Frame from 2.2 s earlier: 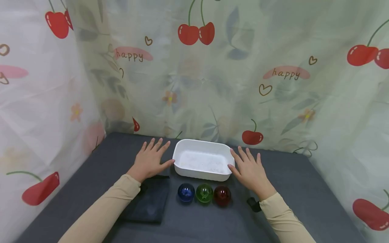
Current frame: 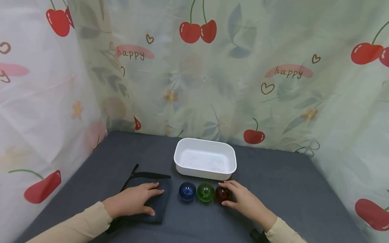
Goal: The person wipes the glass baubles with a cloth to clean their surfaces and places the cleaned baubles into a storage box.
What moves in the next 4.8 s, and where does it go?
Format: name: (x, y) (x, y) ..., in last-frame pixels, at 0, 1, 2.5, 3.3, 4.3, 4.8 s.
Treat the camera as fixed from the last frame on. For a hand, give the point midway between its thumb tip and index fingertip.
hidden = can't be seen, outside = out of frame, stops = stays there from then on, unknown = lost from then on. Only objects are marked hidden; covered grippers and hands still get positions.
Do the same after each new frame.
red glass bauble: (223, 194) (222, 193) (227, 193) (219, 155) (209, 153) (209, 152)
dark blue-grey cloth: (146, 200) (146, 200) (151, 191) (184, 153) (194, 162) (195, 161)
left hand: (161, 200) (161, 198) (158, 179) (178, 141) (197, 147) (198, 147)
right hand: (219, 191) (218, 191) (223, 189) (219, 155) (207, 154) (208, 152)

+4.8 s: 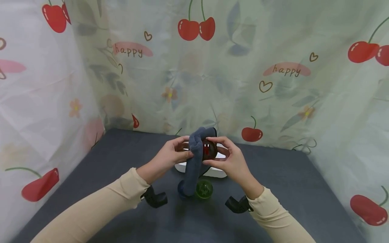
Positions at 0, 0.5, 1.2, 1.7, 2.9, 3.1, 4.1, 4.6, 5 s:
red glass bauble: (208, 150) (207, 152) (207, 154) (206, 156) (206, 161) (205, 164) (206, 159) (206, 162) (205, 164)
dark blue-grey cloth: (194, 159) (194, 160) (192, 161) (191, 162) (191, 166) (189, 167) (189, 168) stops
left hand: (196, 144) (196, 146) (193, 147) (193, 150) (193, 154) (191, 155) stops
right hand: (207, 150) (205, 152) (205, 155) (202, 156) (202, 160) (202, 162) (203, 158) (203, 162) (202, 163)

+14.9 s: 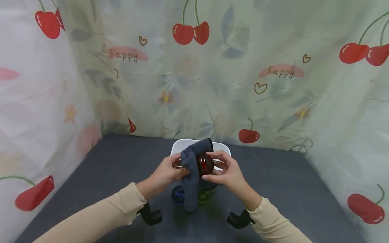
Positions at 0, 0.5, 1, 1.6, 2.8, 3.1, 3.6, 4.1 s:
red glass bauble: (205, 165) (203, 165) (205, 168) (205, 166) (205, 167) (206, 173) (204, 167) (205, 167)

